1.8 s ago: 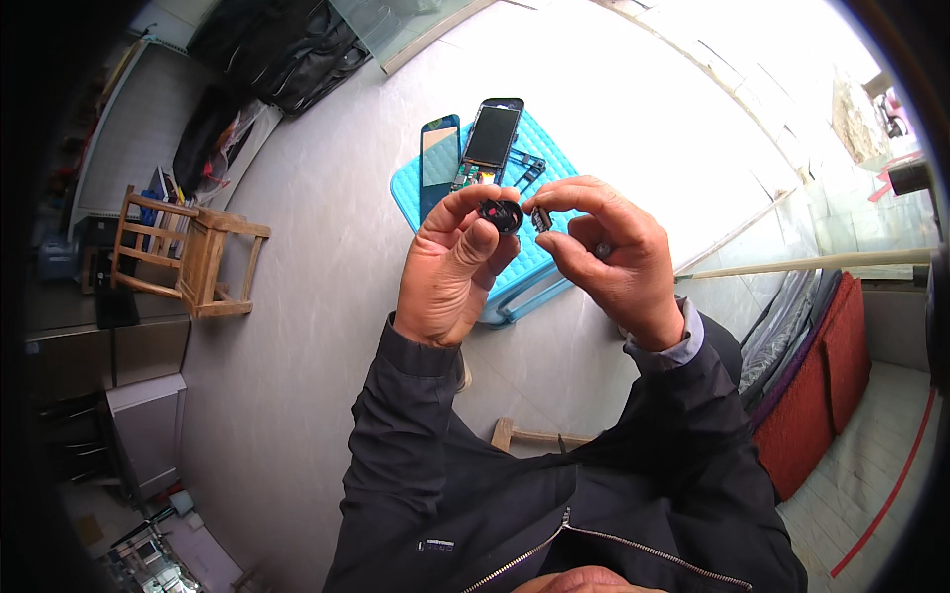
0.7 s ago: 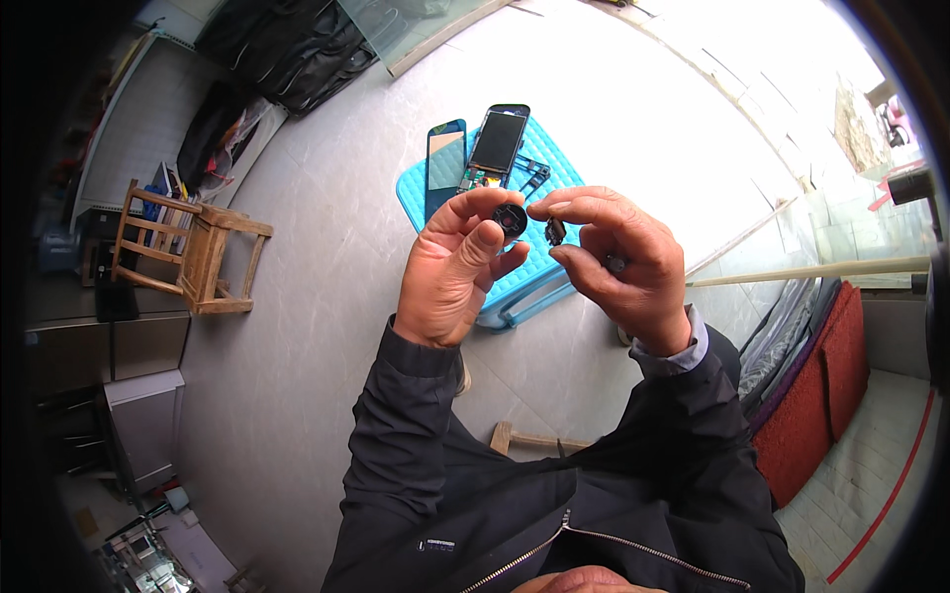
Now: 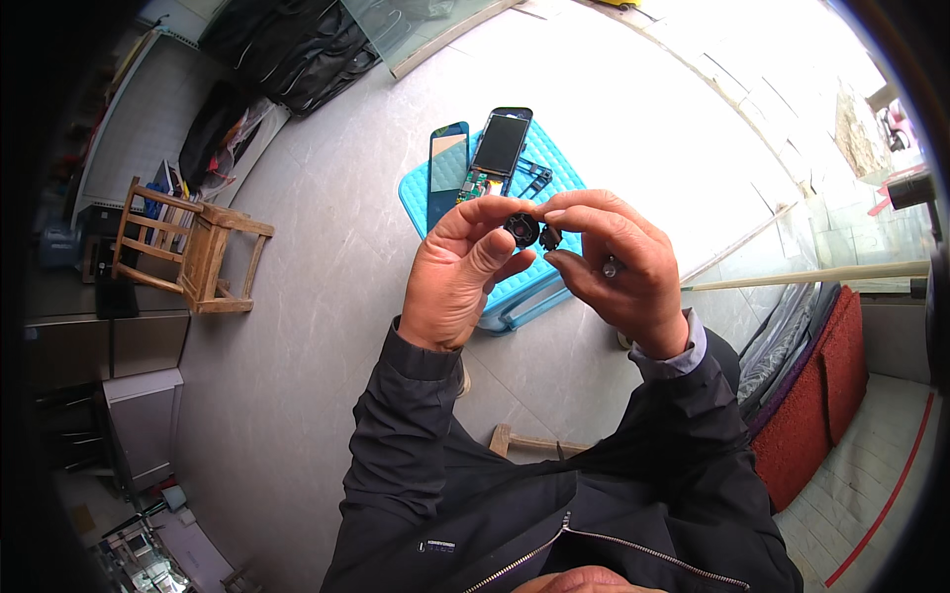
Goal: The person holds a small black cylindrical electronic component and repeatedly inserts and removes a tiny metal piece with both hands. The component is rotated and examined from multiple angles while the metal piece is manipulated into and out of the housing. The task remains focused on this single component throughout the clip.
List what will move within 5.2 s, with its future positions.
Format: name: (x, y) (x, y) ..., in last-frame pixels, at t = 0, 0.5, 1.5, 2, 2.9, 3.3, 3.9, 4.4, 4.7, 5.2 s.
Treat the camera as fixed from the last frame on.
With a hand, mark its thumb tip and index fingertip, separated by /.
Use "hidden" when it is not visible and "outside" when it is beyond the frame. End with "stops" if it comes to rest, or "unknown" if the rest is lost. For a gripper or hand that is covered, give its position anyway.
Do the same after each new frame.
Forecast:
left hand: (506, 235)/(516, 207) (516, 239)/(525, 211) (514, 234)/(524, 212) (509, 234)/(522, 213) (533, 256)/(539, 214) (537, 260)/(543, 215) (535, 254)/(543, 211) (525, 248)/(536, 210) (523, 245)/(531, 208) (535, 253)/(539, 211)

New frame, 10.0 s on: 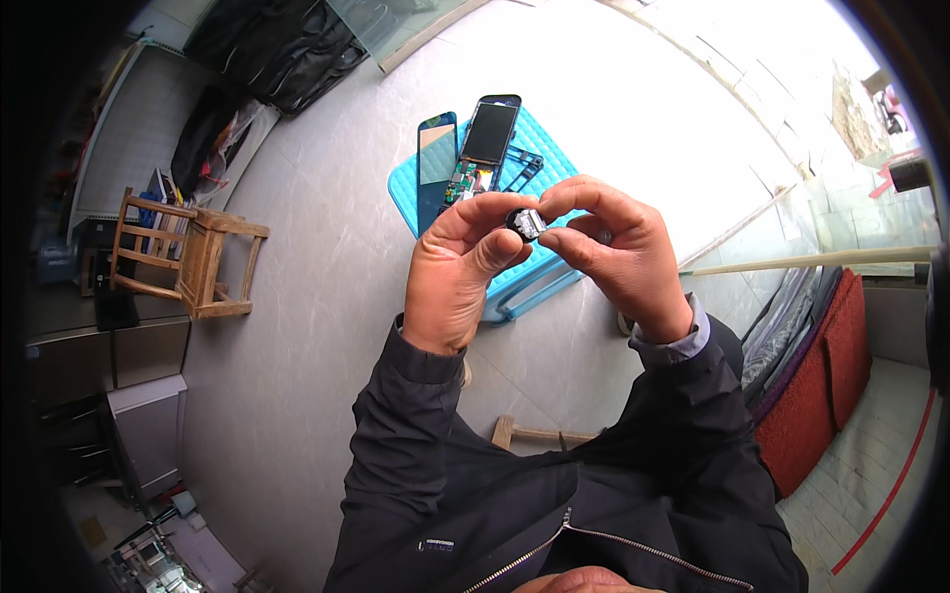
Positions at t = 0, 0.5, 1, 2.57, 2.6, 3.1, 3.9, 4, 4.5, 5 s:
black cylindrical housing: (520, 224) (518, 225) (521, 227) (530, 236) stops
small circuit board with metal port: (530, 224) (532, 223) (531, 226) (544, 229) (545, 228) (547, 228) (553, 209) (551, 213) (541, 229) (543, 230)
left hand: (515, 236)/(518, 200) (513, 233)/(518, 203) (514, 234)/(521, 206) (518, 240)/(527, 213) (518, 239)/(527, 213) (514, 231)/(527, 213) (540, 253)/(536, 210) stops
right hand: (546, 236)/(542, 214) (550, 232)/(544, 212) (547, 241)/(546, 215) (560, 242)/(556, 219) (561, 240)/(556, 218) (561, 243)/(556, 218) (567, 222)/(561, 204) (566, 225)/(561, 206) (560, 239)/(556, 223) (559, 241)/(557, 222)

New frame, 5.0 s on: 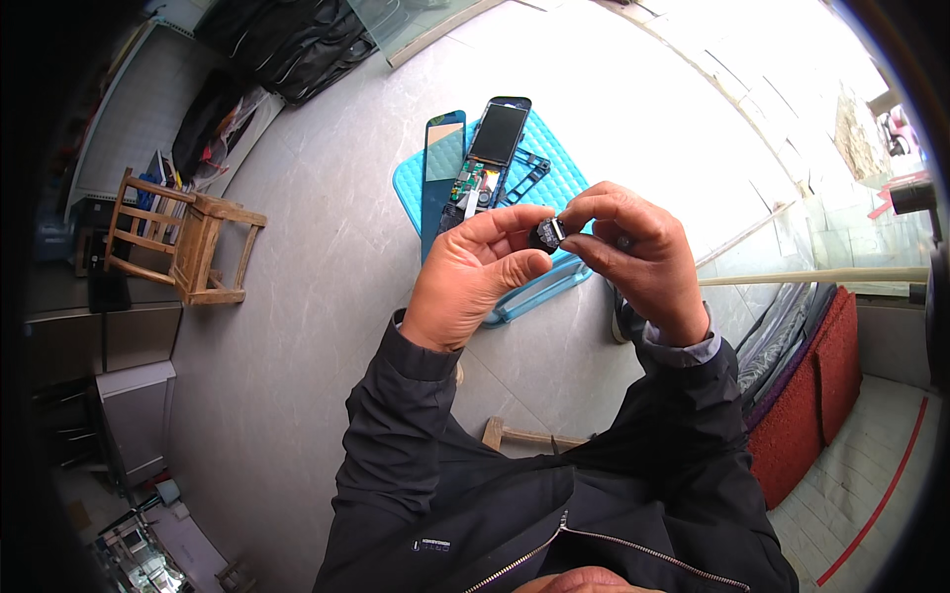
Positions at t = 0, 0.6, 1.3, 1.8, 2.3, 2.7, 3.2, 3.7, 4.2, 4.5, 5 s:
small screwdriver: (623, 243) hidden hidden hidden hidden hidden hidden (610, 273) (613, 276) stops

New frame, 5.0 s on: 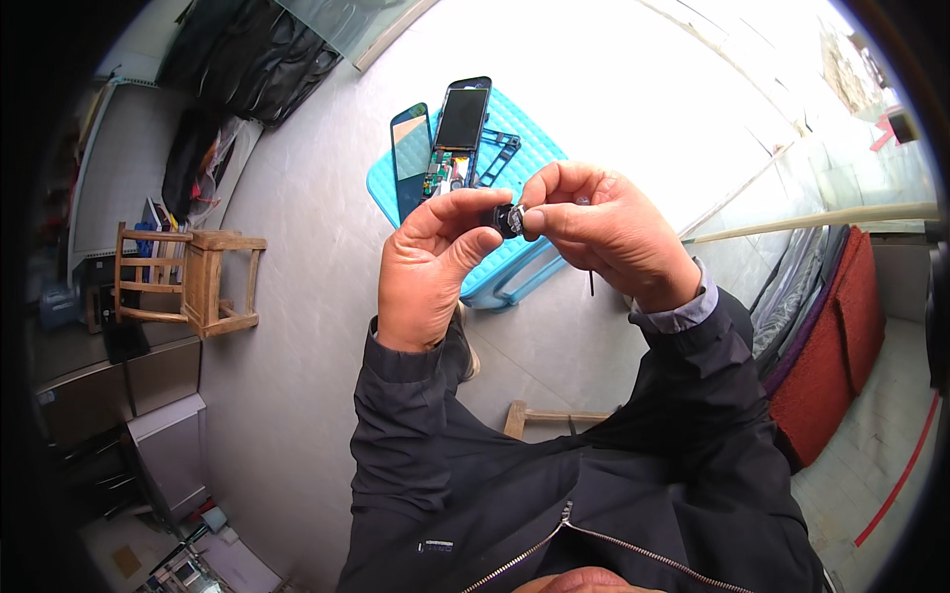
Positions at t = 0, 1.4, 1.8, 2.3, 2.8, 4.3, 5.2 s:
left hand: (499, 233)/(492, 195) (508, 247)/(481, 200) (503, 248)/(478, 199) (508, 246)/(488, 197) stops

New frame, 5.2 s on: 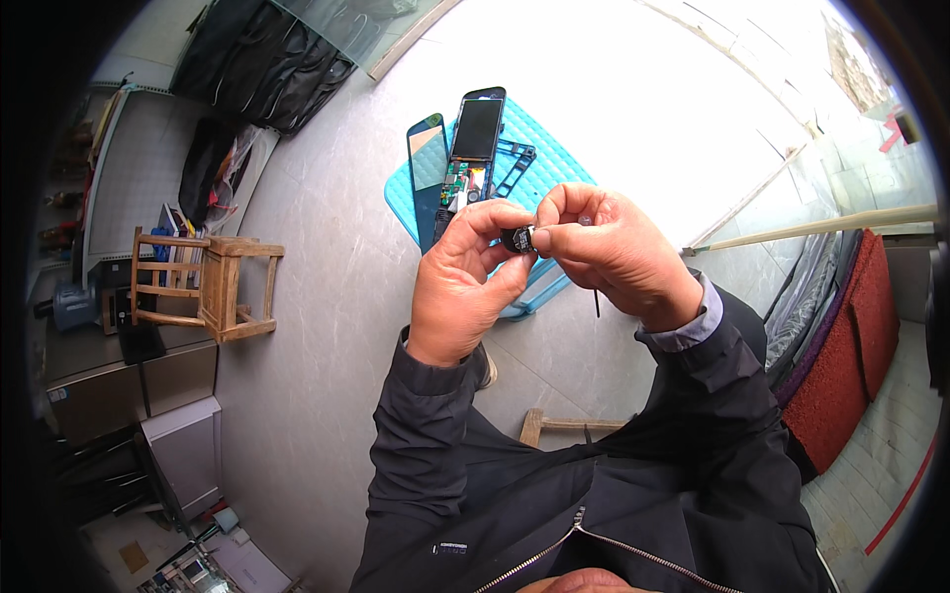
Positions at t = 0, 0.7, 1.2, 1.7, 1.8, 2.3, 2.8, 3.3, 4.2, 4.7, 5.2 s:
left hand: (529, 260)/(523, 215) (531, 258)/(519, 214) (532, 258)/(519, 214) (533, 260)/(518, 216) (534, 260)/(517, 217) (536, 265)/(514, 228) (534, 260)/(517, 221) (534, 262)/(520, 213) (538, 261)/(519, 221) (536, 259)/(514, 225) (533, 258)/(511, 230)

